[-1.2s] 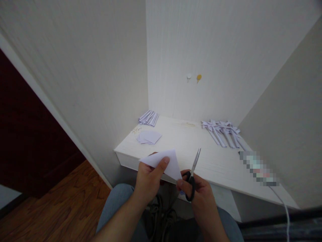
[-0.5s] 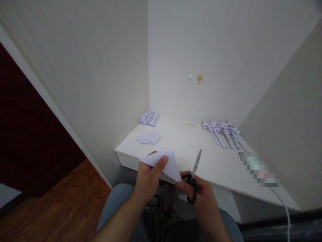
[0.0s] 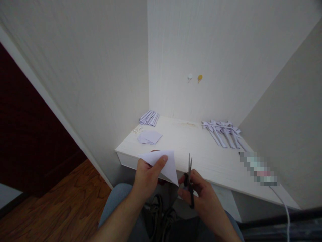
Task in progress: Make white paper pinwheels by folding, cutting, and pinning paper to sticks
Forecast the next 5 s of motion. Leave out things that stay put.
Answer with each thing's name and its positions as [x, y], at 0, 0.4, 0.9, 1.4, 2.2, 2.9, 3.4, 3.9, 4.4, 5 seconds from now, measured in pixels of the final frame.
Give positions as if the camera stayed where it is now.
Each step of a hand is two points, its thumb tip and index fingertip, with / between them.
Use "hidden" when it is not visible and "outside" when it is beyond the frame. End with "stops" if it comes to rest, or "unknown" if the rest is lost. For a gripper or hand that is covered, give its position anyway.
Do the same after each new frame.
white folded paper triangle: [166, 164] [164, 166] [164, 164] [167, 168] [169, 168] [169, 168] [168, 167] [172, 171] [178, 167] [176, 164]
black-handled scissors: [190, 180] [189, 183] [187, 181] [180, 182] [182, 181] [182, 180] [190, 175] [191, 176] [194, 173] [192, 171]
left hand: [166, 155]/[167, 158] [167, 156]/[165, 162] [168, 156]/[168, 161] [172, 159]/[170, 165] [174, 160]/[172, 166] [175, 159]/[172, 166] [173, 158]/[169, 163] [178, 162]/[175, 167] [173, 160]/[172, 167] [169, 157]/[166, 170]
right hand: [179, 191]/[180, 188] [174, 195]/[176, 194] [173, 192]/[179, 195] [167, 191]/[178, 194] [170, 185]/[178, 193] [170, 184]/[179, 194] [177, 175]/[179, 183] [175, 181]/[178, 183] [181, 175]/[186, 182] [181, 170]/[186, 181]

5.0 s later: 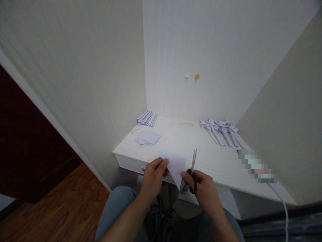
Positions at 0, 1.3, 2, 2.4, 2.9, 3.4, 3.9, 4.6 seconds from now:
white folded paper triangle: [176, 165] [188, 145] [190, 144] [189, 144] [181, 134] [179, 139] [181, 147] hidden
black-handled scissors: [192, 172] [194, 152] stops
left hand: [169, 159]/[166, 173] [187, 139]/[182, 147] [187, 141]/[184, 147] [187, 140]/[183, 147] [178, 135]/[178, 141] [167, 135]/[169, 137] [175, 145]/[175, 148] [171, 198]/[173, 198]
right hand: [181, 171]/[187, 183] [219, 154]/[222, 155] [244, 157]/[256, 157] [244, 157]/[254, 157] [186, 137]/[185, 139] [185, 144]/[185, 146] [190, 147]/[187, 149] [215, 176]/[216, 177]

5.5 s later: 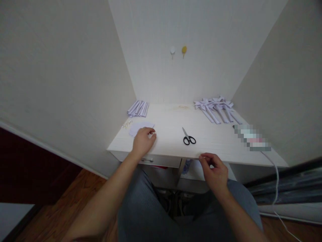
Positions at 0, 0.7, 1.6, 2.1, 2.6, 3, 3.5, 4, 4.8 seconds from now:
white square paper sheet: hidden hidden hidden [143, 128] [172, 138] [178, 147] [176, 141] [180, 141] [178, 138]
left hand: [155, 136]/[156, 134] [150, 131]/[146, 131] [145, 136]/[147, 131] [144, 132]/[146, 132] [165, 144]/[167, 144] [167, 152]/[169, 151] [168, 135]/[166, 134] [174, 135]/[171, 136] [176, 135]/[174, 135]
right hand: [201, 157]/[201, 157] [192, 146]/[192, 147] [193, 146]/[192, 146] [192, 146]/[192, 147] [190, 145]/[191, 139] [186, 148]/[184, 145] [187, 145]/[184, 143] [190, 138]/[190, 136] [181, 135]/[182, 133]

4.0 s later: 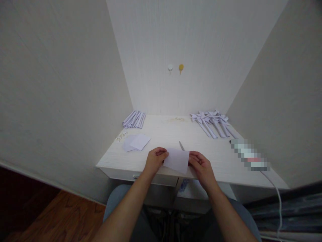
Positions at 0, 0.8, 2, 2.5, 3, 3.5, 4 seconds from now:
left hand: [170, 153]/[167, 153] [173, 152]/[171, 152] [175, 155]/[174, 155] stops
right hand: [188, 157]/[187, 154] [178, 154]/[179, 151] [176, 157]/[176, 156] [175, 159]/[177, 158] [180, 155]/[180, 159] [179, 156]/[179, 157] [181, 154]/[181, 159]

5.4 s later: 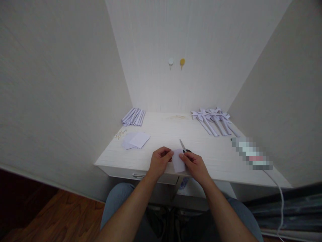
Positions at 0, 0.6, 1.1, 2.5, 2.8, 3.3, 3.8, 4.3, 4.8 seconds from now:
white square paper sheet: [179, 161] [175, 156] [173, 154] [175, 167] [175, 167] [174, 159] [172, 154] [173, 152] [174, 151]
left hand: [174, 152]/[173, 154] [170, 149]/[168, 151] [166, 147]/[165, 150] [173, 155]/[171, 158] [173, 155]/[171, 158] [168, 150]/[167, 153] [165, 147]/[164, 150] [165, 148]/[166, 149] [167, 150]/[167, 150]

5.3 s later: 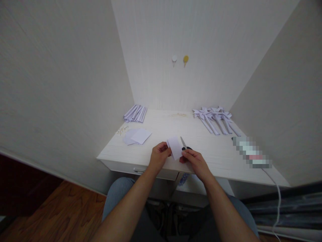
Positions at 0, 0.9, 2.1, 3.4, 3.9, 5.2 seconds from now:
white square paper sheet: [175, 148] [180, 149] [183, 164] [182, 187] [175, 168] [133, 129]
left hand: [174, 148]/[173, 147] [177, 153]/[176, 156] [170, 155]/[174, 152] [169, 187]/[166, 180] [170, 168]/[168, 165] [118, 131]/[121, 132]
right hand: [181, 152]/[181, 159] [179, 151]/[179, 148] [188, 166]/[182, 159] [202, 206]/[190, 199] [189, 179]/[184, 177] [147, 129]/[145, 130]

